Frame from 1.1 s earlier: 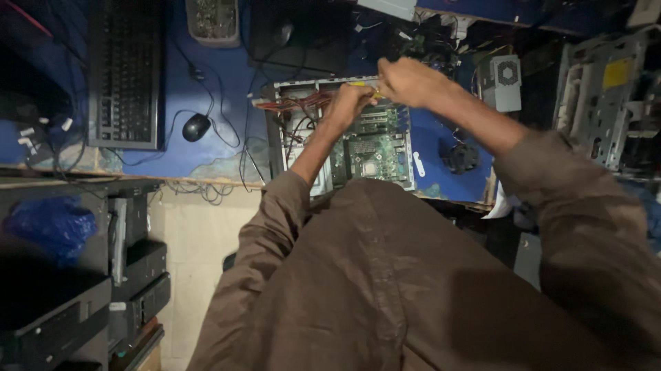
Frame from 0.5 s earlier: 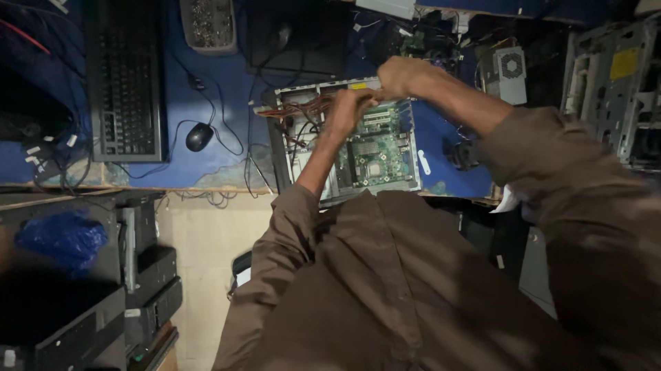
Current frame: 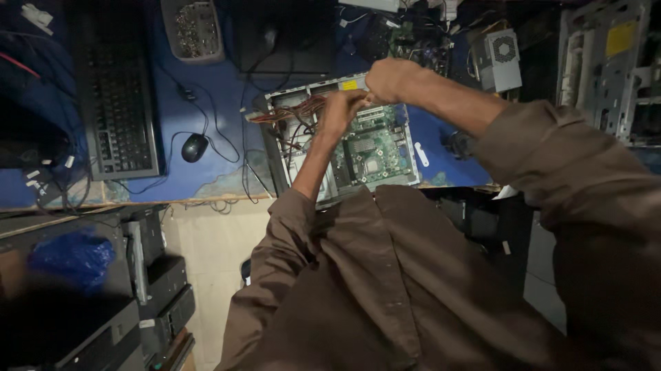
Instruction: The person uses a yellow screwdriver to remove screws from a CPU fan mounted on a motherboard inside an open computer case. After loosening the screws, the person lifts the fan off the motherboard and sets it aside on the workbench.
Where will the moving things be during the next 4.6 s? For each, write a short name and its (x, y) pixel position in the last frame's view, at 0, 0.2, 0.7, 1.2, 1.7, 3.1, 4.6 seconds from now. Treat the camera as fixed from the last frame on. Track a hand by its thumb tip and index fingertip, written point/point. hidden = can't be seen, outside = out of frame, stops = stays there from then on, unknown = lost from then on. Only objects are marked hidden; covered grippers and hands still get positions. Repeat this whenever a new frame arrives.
yellow screwdriver: hidden hidden hidden (356, 95) (364, 86) (360, 80) (410, 83)
left hand: (367, 101)/(370, 92) (368, 101)/(371, 94) (363, 97)/(356, 90) (365, 104)/(366, 93) (367, 99)/(361, 91) (360, 100)/(354, 94) (337, 115)/(334, 111)
right hand: (369, 104)/(384, 91) (371, 104)/(384, 92) (360, 94)/(358, 86) (375, 99)/(367, 87) (379, 89)/(376, 83) (364, 91)/(362, 71) (418, 79)/(425, 73)

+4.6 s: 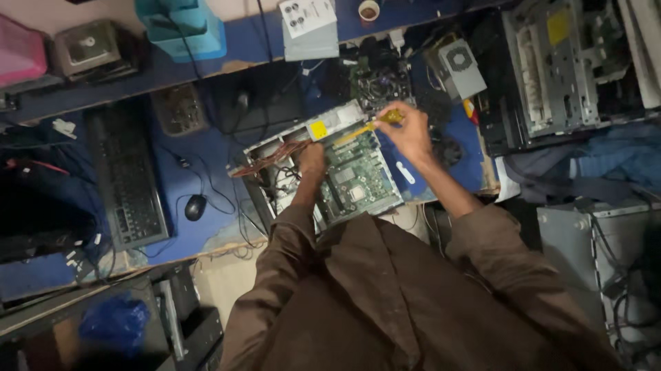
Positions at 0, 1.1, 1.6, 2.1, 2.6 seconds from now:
yellow screwdriver: (369, 127) (415, 131) (424, 145) (438, 133) (520, 109)
left hand: (322, 156)/(319, 152) (322, 161)/(321, 161) (328, 161)/(323, 164) (234, 192)/(234, 191) (390, 151)/(387, 149)
right hand: (375, 122)/(380, 115) (436, 126)/(442, 120) (452, 142)/(459, 138) (491, 130)/(495, 129) (566, 161)/(552, 156)

